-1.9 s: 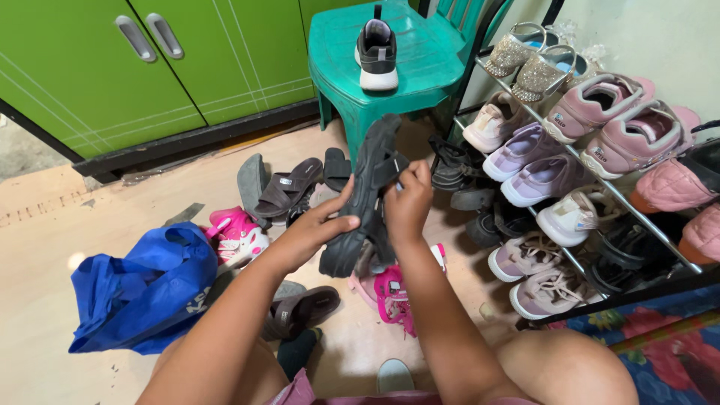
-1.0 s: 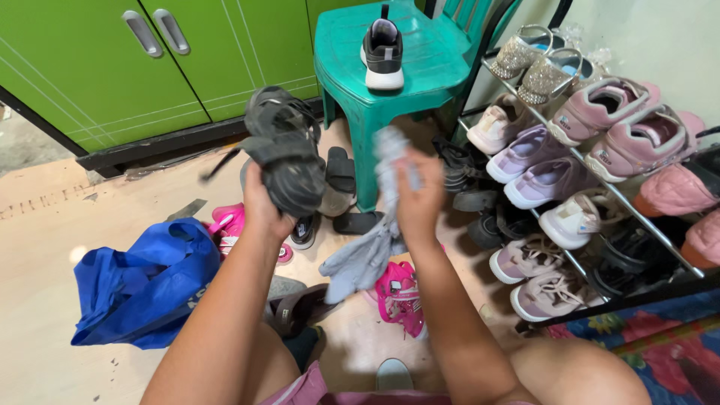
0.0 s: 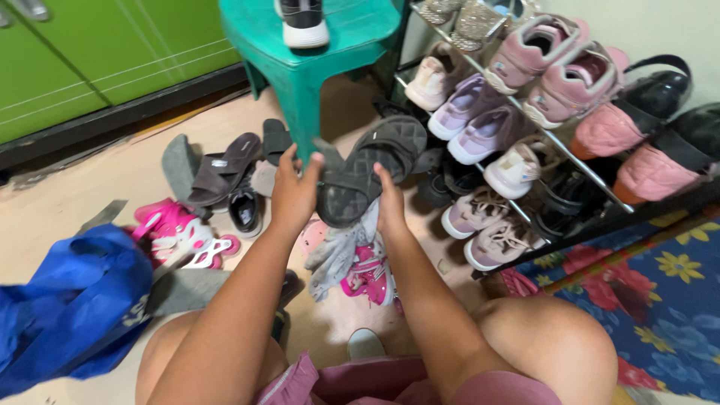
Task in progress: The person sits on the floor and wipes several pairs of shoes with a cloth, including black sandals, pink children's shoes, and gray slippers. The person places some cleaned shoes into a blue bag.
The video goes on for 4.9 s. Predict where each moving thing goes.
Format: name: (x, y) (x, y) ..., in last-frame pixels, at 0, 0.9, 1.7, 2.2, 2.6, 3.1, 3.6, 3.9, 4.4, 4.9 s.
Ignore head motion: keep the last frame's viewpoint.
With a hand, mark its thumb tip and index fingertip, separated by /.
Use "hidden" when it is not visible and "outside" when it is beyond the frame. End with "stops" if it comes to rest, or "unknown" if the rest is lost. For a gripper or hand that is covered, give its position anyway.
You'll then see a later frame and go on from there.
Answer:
black strappy sandal: (369, 169) (427, 186) (449, 175) (451, 175) (445, 172) stops
gray cloth: (340, 250) (393, 239) (408, 225) (355, 235) (390, 205) (307, 167) (281, 157) (292, 209) (298, 225) (309, 251)
left hand: (320, 161)/(297, 150) (413, 187)/(402, 180) (443, 175)/(427, 155) (448, 170)/(425, 157) (395, 147)/(395, 169) (302, 158)/(300, 151) (249, 180)/(248, 198) (286, 199)/(291, 196) (288, 236)/(293, 234) (261, 265)/(251, 261)
right hand: (379, 165)/(366, 166) (451, 188)/(437, 189) (439, 197)/(436, 193) (436, 194)/(433, 203) (402, 172)/(403, 169) (320, 185)/(330, 147) (287, 164)/(296, 151) (294, 135)/(298, 131) (298, 214)/(304, 199) (311, 261)/(304, 236)

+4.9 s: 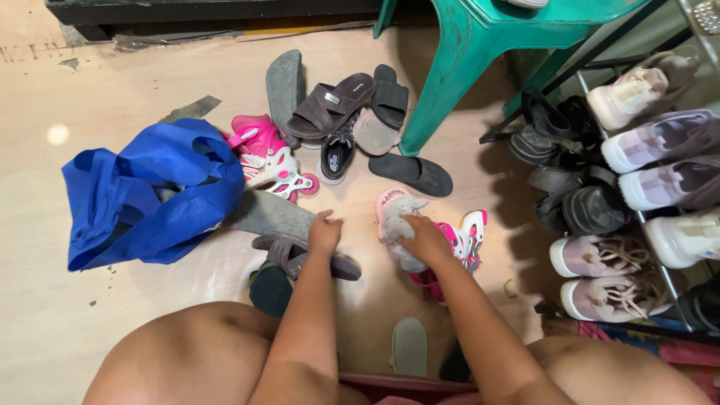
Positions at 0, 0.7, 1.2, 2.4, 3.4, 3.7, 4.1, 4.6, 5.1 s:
gray cloth: (402, 231) (396, 224) (395, 224) (394, 228) (382, 238) (372, 258) stops
pink and white roller skate: (266, 156) (266, 156) (266, 156) (258, 163) (291, 153) (305, 139) (407, 135) (491, 175) (504, 198)
left hand: (340, 220)/(330, 212) (287, 185)/(294, 185) (291, 180)/(298, 181) (296, 192)/(268, 186) (323, 176)/(287, 173) (334, 168)/(277, 138) (370, 153)/(387, 144) (414, 223)/(398, 211) (447, 251)/(429, 249)
right hand: (400, 242)/(401, 213) (393, 234)/(399, 214) (393, 233)/(400, 213) (390, 235)/(396, 215) (376, 247)/(380, 223) (375, 254)/(385, 232) (462, 196)/(421, 183) (472, 215)/(514, 196) (493, 242)/(532, 218)

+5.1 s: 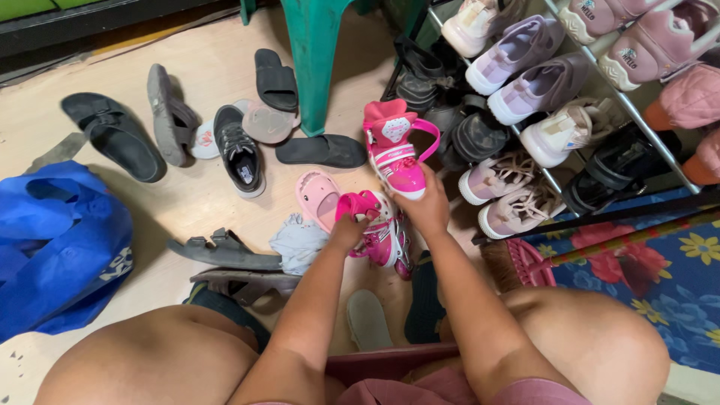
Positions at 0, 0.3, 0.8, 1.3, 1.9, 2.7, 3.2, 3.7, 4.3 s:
pink and white roller skate: (395, 152) (395, 147) (370, 163) (387, 177) (385, 166) (392, 169) stops
pink and white roller skate: (376, 228) (358, 210) (325, 200) (363, 213) (349, 208) stops
pink shark slipper: (318, 198) (318, 198) (318, 198) (318, 198) (296, 195) (304, 197) (304, 160) (301, 161) (292, 167)
pink shark slipper: (270, 121) (270, 121) (270, 121) (270, 121) (270, 121) (270, 121) (270, 121) (257, 118) (246, 110)
left hand: (369, 219)/(354, 222) (369, 195)/(356, 194) (354, 180)/(337, 176) (365, 208)/(360, 207) (299, 201)/(282, 183) (287, 186)/(283, 193) (267, 134)/(267, 126) (243, 99)/(238, 99) (208, 90)/(207, 84)
right hand: (393, 195)/(420, 161) (389, 190)/(418, 159) (364, 206)/(394, 177) (392, 220)/(412, 186) (398, 191)/(390, 176) (310, 192)/(326, 182) (326, 142)/(303, 143) (313, 132)/(308, 141) (295, 148)/(294, 145)

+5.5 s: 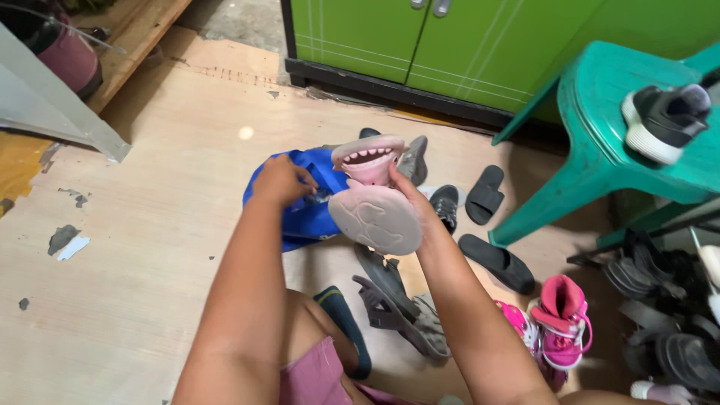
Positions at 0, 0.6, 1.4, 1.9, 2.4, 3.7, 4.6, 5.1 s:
pink shark slipper: (375, 217) (391, 204) (336, 189) (322, 174) (302, 170) hidden hidden hidden
pink shark slipper: (369, 158) (388, 143) (362, 151) (349, 176) (327, 164) (327, 164) (327, 164) hidden
blue fabric bag: (298, 197) (300, 198) (317, 205) (323, 207) (312, 210) (302, 192) stops
dark gray buckle sandal: (386, 276) (386, 276) (386, 276) (386, 276) (386, 276) (383, 276) (474, 234) (476, 197)
left hand: (312, 195)/(311, 184) (284, 151)/(288, 137) (278, 173)/(298, 124) (281, 176)/(274, 120) (251, 160)/(230, 125) (394, 182)/(410, 149) (422, 197)/(422, 188) (427, 181)/(418, 165)
right hand: (395, 164)/(363, 175) (423, 154)/(397, 156) (368, 159)/(357, 160) (315, 195)/(327, 184) (372, 204)/(373, 198) (389, 325)/(407, 271) (465, 266)/(480, 258) (468, 234)/(482, 225)

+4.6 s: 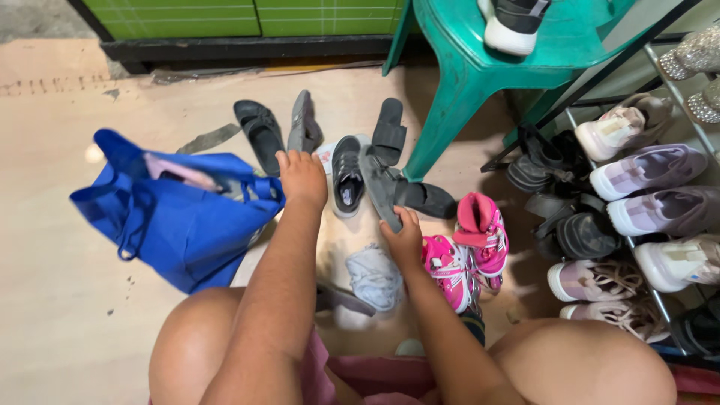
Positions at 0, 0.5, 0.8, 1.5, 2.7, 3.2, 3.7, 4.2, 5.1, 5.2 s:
blue fabric bag: (180, 219) (180, 219) (180, 219) (180, 219) (180, 219) (180, 219) (180, 219) (180, 219) (180, 219) (206, 216)
dark gray buckle sandal: (381, 187) (372, 121) (335, 111) (325, 111) (375, 61) (382, 62) (365, 73) (394, 26) (316, 150) (255, 161)
dark gray buckle sandal: (260, 135) (260, 135) (262, 132) (254, 136) (366, 99) (374, 112) (356, 131) (370, 81) (310, 120) (278, 137)
brown cross-strap slide: (304, 124) (304, 124) (304, 124) (304, 124) (304, 124) (304, 124) (293, 118) (333, 83) (346, 253) (346, 253)
left hand: (313, 170)/(312, 158) (320, 147)/(306, 133) (295, 171)/(279, 170) (258, 170)/(257, 179) (370, 155)/(362, 145) (336, 148)/(334, 138) (296, 150)/(286, 140) (329, 134)/(324, 113) (201, 143)/(189, 122) (184, 164)/(179, 150)
right hand: (382, 222)/(394, 209) (375, 189)/(385, 175) (349, 178)/(356, 165) (338, 186)/(345, 172) (374, 149)/(382, 137) (379, 143)/(394, 131) (367, 156)/(382, 143) (390, 144)/(395, 111) (359, 191)/(367, 129) (336, 203)/(345, 142)

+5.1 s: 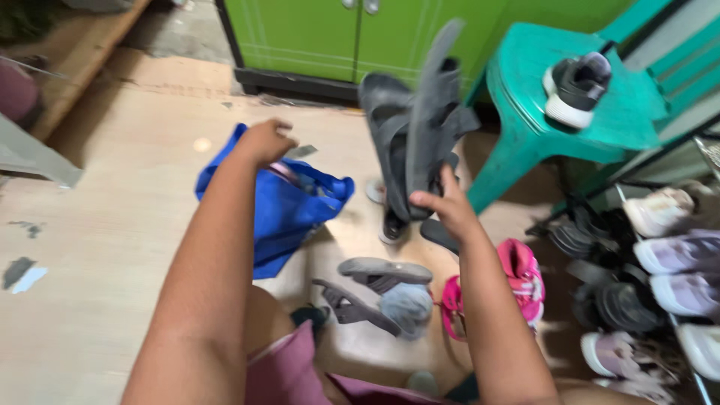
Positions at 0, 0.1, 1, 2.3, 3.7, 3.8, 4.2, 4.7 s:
blue fabric bag: (281, 205) (277, 204) (249, 196) (251, 216) (251, 223) (252, 224) (244, 207) (262, 207)
dark gray buckle sandal: (436, 113) (402, 121) (331, 162) (293, 171) (245, 161) (244, 157) (259, 181) (276, 187)
dark gray buckle sandal: (389, 135) (361, 145) (302, 187) (263, 192) (245, 200) (245, 193) (256, 219) (263, 224)
left hand: (292, 143)/(286, 127) (274, 157)/(272, 147) (295, 196)/(293, 181) (207, 208)/(195, 170) (196, 200)/(200, 190) (198, 195)/(194, 189) (204, 168)/(189, 155) (205, 143)/(200, 138)
right hand: (416, 197)/(429, 153) (394, 205)/(408, 161) (346, 217)/(341, 185) (309, 218)/(314, 186) (273, 214)/(256, 171) (276, 212)/(257, 170) (292, 235)/(276, 195) (326, 232)/(335, 210)

